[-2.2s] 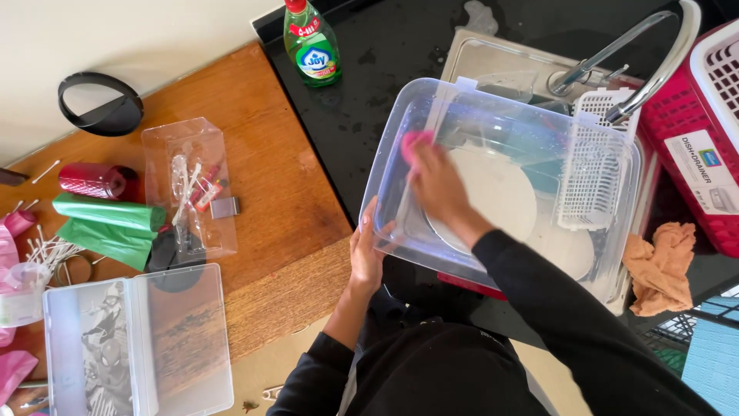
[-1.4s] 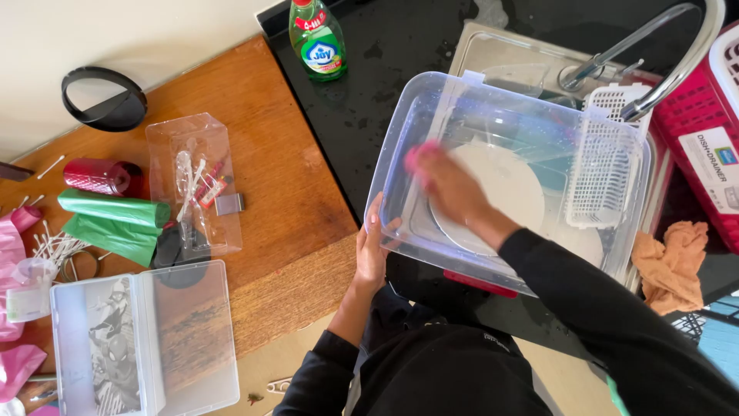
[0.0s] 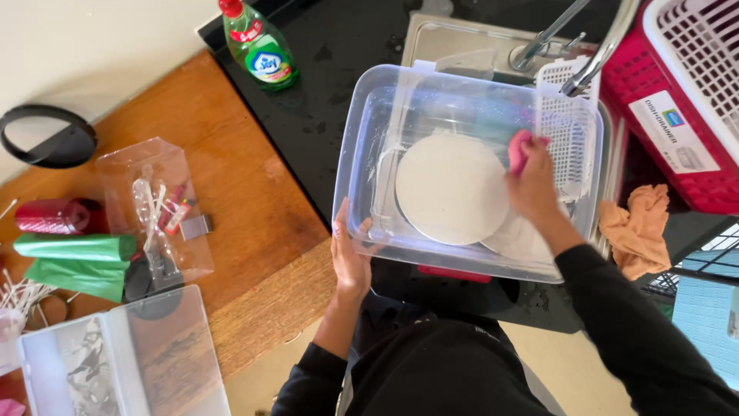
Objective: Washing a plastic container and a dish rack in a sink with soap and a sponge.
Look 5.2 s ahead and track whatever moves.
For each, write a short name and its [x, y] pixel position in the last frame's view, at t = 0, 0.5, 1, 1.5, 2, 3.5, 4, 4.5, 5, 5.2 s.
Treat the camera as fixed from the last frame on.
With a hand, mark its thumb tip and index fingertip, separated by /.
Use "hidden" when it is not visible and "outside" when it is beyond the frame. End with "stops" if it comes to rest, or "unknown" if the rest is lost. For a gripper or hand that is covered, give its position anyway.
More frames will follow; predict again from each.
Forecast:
large clear plastic container with red handle: [468, 171] [474, 174] [480, 173] [477, 171] [467, 163] [478, 179] [484, 191] stops
pink sponge: [522, 150] [510, 141] [379, 224] [459, 251] [430, 250] [367, 95] [499, 105] [435, 80] [588, 127] [473, 118]
left hand: [336, 225]/[346, 204] [341, 226]/[350, 205] [345, 224]/[355, 204] [337, 231]/[346, 213] [336, 230]/[351, 206] [360, 221]/[351, 211] [364, 187]/[348, 183] [362, 189]/[347, 184] [366, 193]/[352, 186] [372, 199]/[359, 189]
right hand: [499, 177]/[509, 146] [485, 174]/[498, 138] [383, 236]/[383, 233] [457, 256]/[452, 238] [433, 275]/[411, 258] [364, 113]/[357, 85] [489, 124]/[491, 100] [428, 99]/[420, 76] [573, 137]/[588, 113] [476, 116]/[477, 107]

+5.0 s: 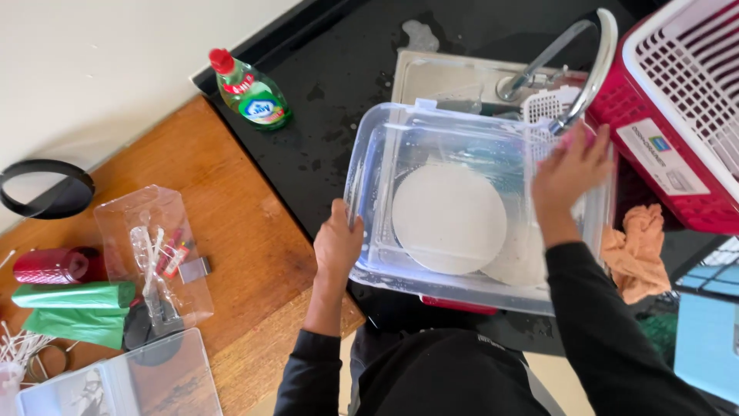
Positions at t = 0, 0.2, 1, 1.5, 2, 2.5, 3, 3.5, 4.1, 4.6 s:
large clear plastic container with red handle: [479, 208] [478, 209] [485, 206] [492, 211] [482, 194] [489, 199] [487, 196] [495, 191] [480, 189] [479, 189]
pink sponge: [570, 141] [459, 140] [525, 213] [422, 161] [536, 243] [462, 198] [378, 146] [365, 153] [562, 136] [579, 124]
left hand: [359, 219]/[345, 212] [366, 224]/[352, 215] [377, 228]/[364, 219] [378, 230]/[366, 217] [377, 226]/[367, 221] [375, 216]/[367, 222] [381, 225]/[371, 223] [384, 229]/[370, 219] [380, 230]/[367, 222] [381, 231]/[368, 224]
right hand: [557, 151]/[569, 128] [461, 137]/[462, 129] [499, 230]/[518, 197] [422, 177]/[422, 154] [522, 254]/[546, 235] [387, 220]/[386, 213] [377, 160]/[384, 133] [374, 172]/[361, 144] [555, 149]/[554, 141] [562, 142]/[578, 120]

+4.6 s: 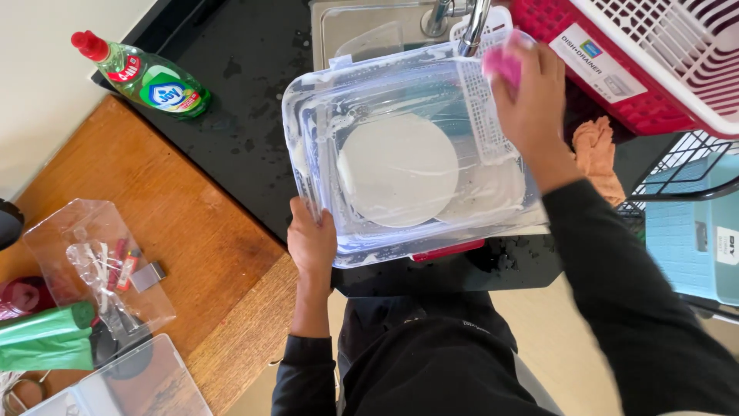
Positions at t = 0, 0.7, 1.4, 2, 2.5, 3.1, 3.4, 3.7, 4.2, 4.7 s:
large clear plastic container with red handle: [418, 150] [418, 155] [403, 143] [404, 138] [418, 143] [414, 140] [407, 148] [416, 146] stops
pink sponge: [502, 64] [512, 57] [470, 229] [346, 236] [374, 221] [485, 149] [477, 88] [419, 200] [453, 111] [413, 91]
left hand: [325, 211]/[310, 206] [325, 214]/[310, 209] [322, 212]/[309, 216] [326, 215]/[315, 224] [309, 215]/[321, 227] [333, 224]/[319, 219] [327, 225]/[316, 218] stops
right hand: [489, 85]/[501, 58] [500, 79]/[508, 59] [466, 239]/[464, 222] [353, 246]/[345, 231] [390, 229]/[382, 216] [488, 157]/[486, 148] [480, 116]/[481, 92] [406, 205]/[431, 198] [435, 127]/[434, 122] [410, 118]/[408, 84]

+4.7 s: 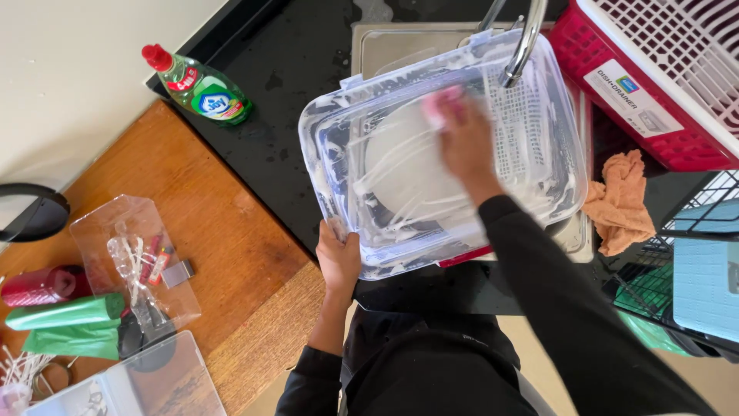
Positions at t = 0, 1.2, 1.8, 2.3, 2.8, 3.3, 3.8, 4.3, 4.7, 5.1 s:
large clear plastic container with red handle: [445, 156] [450, 176] [552, 212] [516, 238] [491, 208] [436, 251] [385, 299] [341, 261] [359, 180] [344, 194]
pink sponge: [443, 106] [525, 211] outside [735, 269] [651, 181] [579, 166] [565, 171] [526, 172] [525, 128] [460, 137]
left hand: [350, 231]/[340, 226] [333, 214]/[338, 235] [366, 242]/[367, 239] [316, 268]/[324, 222] [359, 314]/[364, 293] [338, 398]/[331, 352] outside/[328, 398] outside/[296, 368] [317, 321]/[320, 283] [322, 312]/[333, 276]
right hand: [440, 133]/[440, 99] [529, 219]/[529, 197] [736, 229]/outside [687, 269]/[709, 250] [632, 183]/[644, 155] [561, 183]/[552, 157] [551, 167]/[530, 153] [521, 138]/[508, 136] [510, 118]/[505, 110] [452, 144]/[461, 112]

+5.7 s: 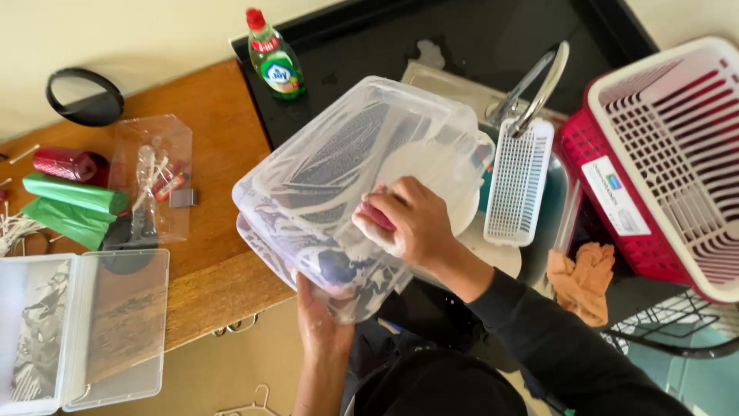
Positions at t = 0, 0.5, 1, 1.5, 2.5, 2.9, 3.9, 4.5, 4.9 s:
large clear plastic container with red handle: [358, 194] [356, 192] [343, 183] [351, 190] [323, 226] [352, 209] [441, 186] [462, 200] [435, 238]
pink sponge: [375, 216] [361, 242] [356, 274] [401, 297] [449, 214] [426, 324] [471, 340] [414, 338] [434, 166]
left hand: [297, 269]/[322, 245] [291, 264]/[318, 236] [293, 273]/[323, 239] [328, 265]/[361, 251] [341, 333]/[319, 240] [401, 324]/[358, 217] [481, 334]/[499, 284] [419, 320]/[432, 292] [365, 322]/[369, 302]
right hand: [419, 131]/[434, 120] [348, 250]/[347, 230] [362, 307]/[344, 278] [374, 312]/[374, 299] [450, 186]/[440, 179] [440, 305]/[444, 279] [424, 359]/[454, 298] [385, 355]/[380, 321] [389, 197]/[399, 170]

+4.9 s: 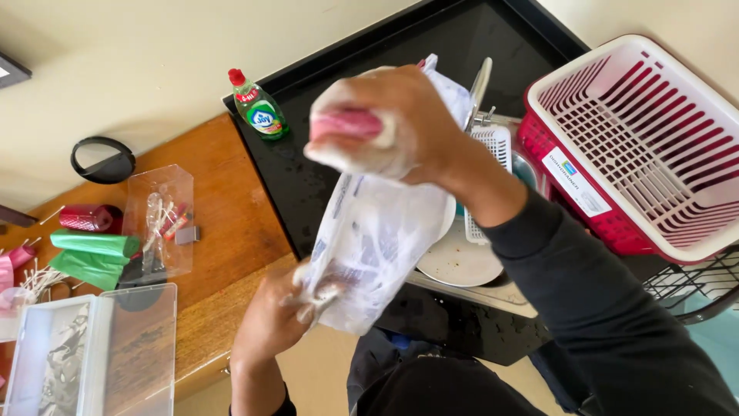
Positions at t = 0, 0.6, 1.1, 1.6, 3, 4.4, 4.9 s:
large clear plastic container with red handle: [387, 208] [327, 234] [327, 217] [328, 200] [313, 212] [339, 176] [326, 181]
pink sponge: [346, 124] [345, 147] [299, 256] [269, 310] [343, 107] [322, 184] [335, 89]
left hand: [334, 287]/[336, 269] [240, 275]/[228, 292] [218, 271]/[213, 289] [233, 269]/[214, 293] [258, 260]/[249, 249] [276, 223]/[284, 216] [268, 226]/[276, 218]
right hand: [314, 149]/[322, 132] [328, 167]/[320, 154] [307, 229]/[306, 210] [273, 274]/[281, 254] [306, 133]/[330, 95] [313, 172]/[323, 173] [317, 142]/[328, 93]

